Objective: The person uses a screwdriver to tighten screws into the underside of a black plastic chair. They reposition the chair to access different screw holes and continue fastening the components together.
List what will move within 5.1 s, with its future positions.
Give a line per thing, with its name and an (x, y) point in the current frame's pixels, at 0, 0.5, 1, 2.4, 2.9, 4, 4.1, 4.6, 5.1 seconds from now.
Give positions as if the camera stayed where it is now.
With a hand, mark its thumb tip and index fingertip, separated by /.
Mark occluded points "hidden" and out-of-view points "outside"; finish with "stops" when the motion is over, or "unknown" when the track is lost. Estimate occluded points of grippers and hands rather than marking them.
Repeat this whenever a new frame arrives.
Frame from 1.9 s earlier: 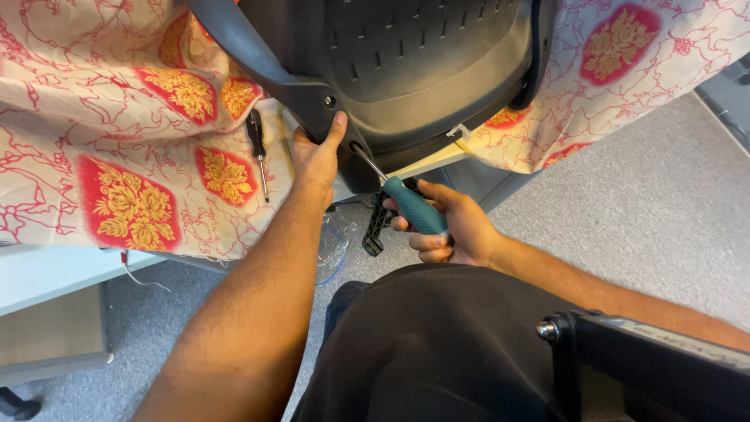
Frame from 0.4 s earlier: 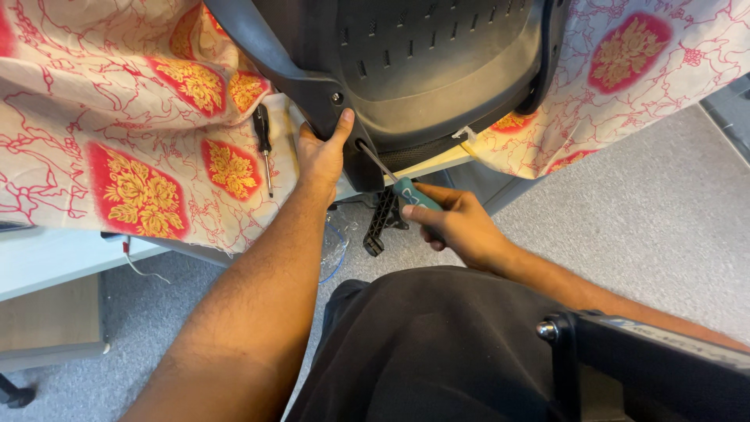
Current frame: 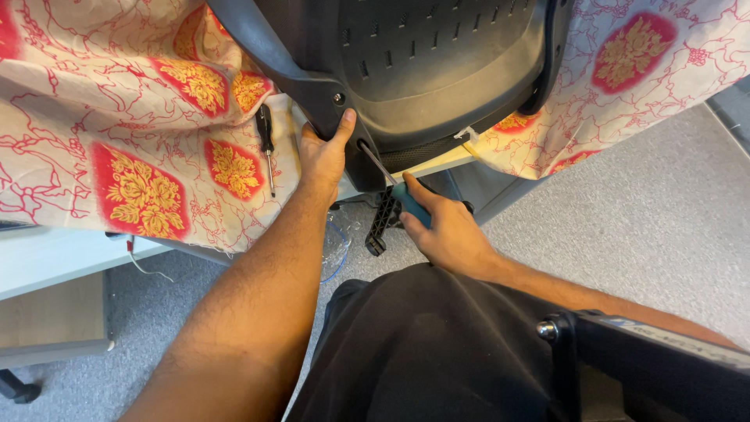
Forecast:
left hand: (351, 112)/(339, 111) (354, 113)/(341, 113) (353, 115)/(341, 114) (354, 111)/(342, 110) (352, 109)/(341, 107) (383, 164)/(396, 162) (385, 163)/(397, 166) (385, 162)/(399, 161) (387, 157)/(398, 155)
right hand: (404, 216)/(407, 166) (416, 198)/(404, 198) (416, 188)/(391, 200) (426, 201)/(411, 188) (424, 196)/(409, 199) (435, 213)/(412, 214) (417, 227)/(416, 218) (433, 215)/(410, 216) (441, 194)/(418, 205)

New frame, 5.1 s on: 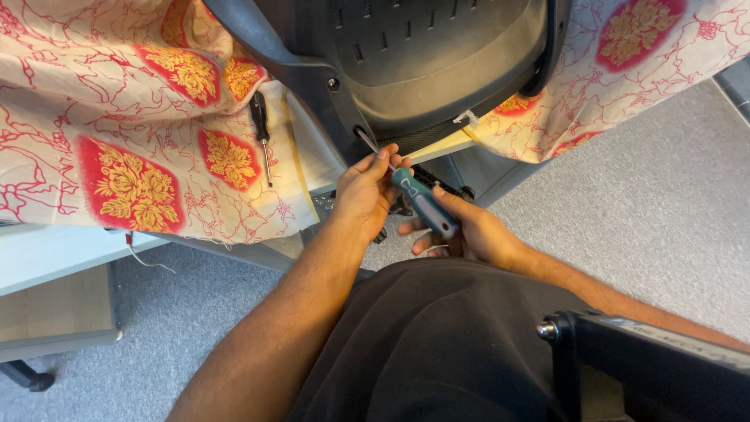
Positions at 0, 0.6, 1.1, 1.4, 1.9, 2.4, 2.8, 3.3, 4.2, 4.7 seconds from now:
left hand: (383, 153)/(395, 150) (383, 151)/(390, 155) (387, 154)/(394, 162) (372, 157)/(386, 151) (377, 153)/(387, 149) (378, 152)/(382, 153) (380, 149)/(383, 157) (369, 148)/(379, 149) stops
right hand: (438, 190)/(415, 201) (435, 192)/(419, 202) (411, 234)/(427, 198) (423, 215)/(408, 208) (433, 204)/(418, 206) (432, 194)/(417, 199) (413, 224)/(423, 190) (413, 225)/(424, 209) (432, 204)/(413, 202) (423, 209)/(415, 204)

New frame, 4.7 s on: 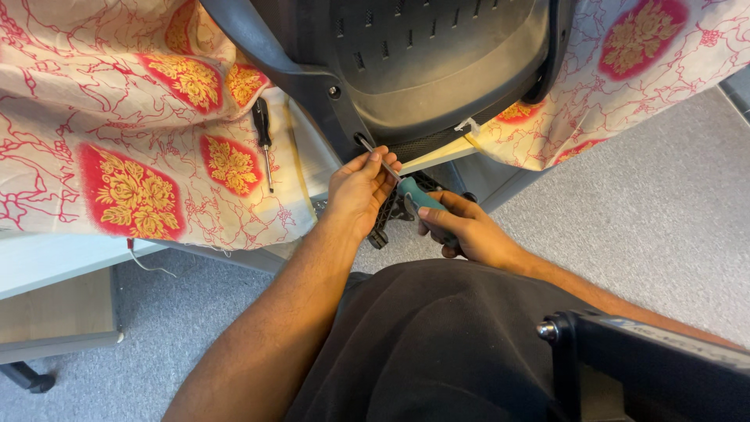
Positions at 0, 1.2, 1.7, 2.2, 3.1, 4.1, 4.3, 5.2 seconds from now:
teal-handled screwdriver: (414, 195) (408, 197) (407, 198) (412, 205) (530, 181) (504, 165) (480, 182) (475, 160)
black plastic chair: (409, 56) (409, 56) (409, 56) (409, 56) (409, 56) (298, 67) (243, 71) (294, 18)
left hand: (375, 154)/(384, 150) (372, 154)/(381, 149) (374, 158)/(381, 157) (381, 159)/(387, 161) (475, 135)/(475, 136) (304, 146)/(322, 168) (261, 163)/(278, 179) (440, 87)/(428, 71)
right hand: (423, 210)/(415, 204) (426, 203)/(411, 205) (422, 211)/(413, 220) (415, 244)/(429, 220) (540, 194)/(529, 184) (513, 181)/(503, 168) (494, 197)/(481, 185) (492, 166)/(480, 171)

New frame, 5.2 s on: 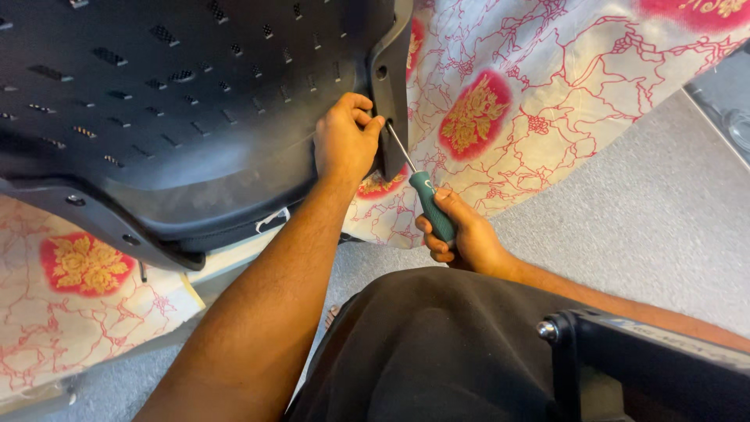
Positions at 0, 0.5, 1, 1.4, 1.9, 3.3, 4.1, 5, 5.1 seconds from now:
teal-handled screwdriver: (424, 189) (436, 181) (438, 181) (438, 180) (437, 179) (431, 172) (430, 173) (419, 164) (417, 165)
left hand: (381, 121)/(367, 107) (395, 114)/(382, 101) (393, 115)/(381, 101) (393, 115)/(381, 101) (395, 115)/(382, 103) (371, 123)/(363, 110) (394, 126)/(390, 134) (396, 125)/(411, 134) (398, 126)/(412, 136)
right hand: (441, 194)/(431, 199) (457, 190)/(446, 199) (458, 189)/(446, 191) (455, 186)/(443, 189) (451, 185)/(442, 189) (433, 171)/(420, 186) (443, 163)/(413, 181) (447, 152)/(403, 173) (428, 149)/(404, 174)

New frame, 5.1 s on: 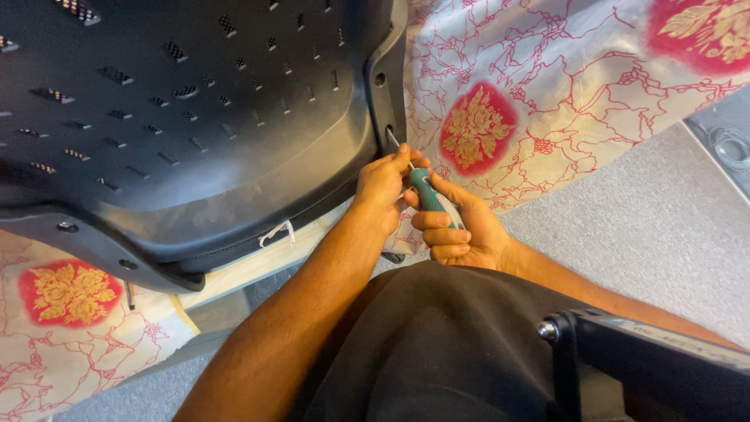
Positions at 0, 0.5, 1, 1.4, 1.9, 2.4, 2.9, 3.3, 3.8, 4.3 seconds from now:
left hand: (403, 147)/(417, 156) (403, 148)/(418, 157) (400, 140)/(415, 146) (392, 145)/(408, 152) (398, 139)/(415, 148) (391, 138)/(406, 144) (389, 139)/(403, 145) (390, 135)/(406, 140) (386, 133)/(401, 137) (383, 129)/(401, 132)
right hand: (434, 171)/(411, 195) (415, 188)/(407, 212) (441, 163)/(408, 179) (411, 204)/(411, 202) (432, 171)/(407, 188) (454, 173)/(413, 189) (416, 186)/(415, 203) (435, 166)/(400, 184) (439, 164)/(404, 179) (447, 175)/(414, 190)

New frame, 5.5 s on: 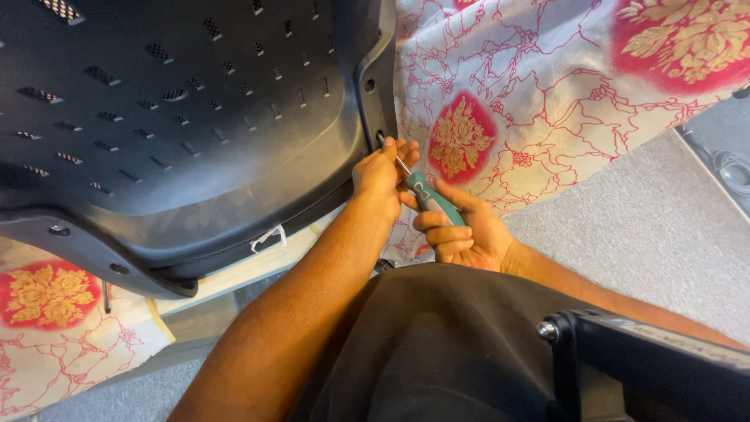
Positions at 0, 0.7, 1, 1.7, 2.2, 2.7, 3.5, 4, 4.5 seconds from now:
right hand: (441, 181)/(405, 199) (432, 185)/(401, 201) (425, 189)/(414, 198) (432, 194)/(407, 206) (446, 175)/(403, 201) (445, 178)/(408, 200) (423, 209)/(425, 204) (427, 198)/(421, 201) (432, 196)/(423, 203)

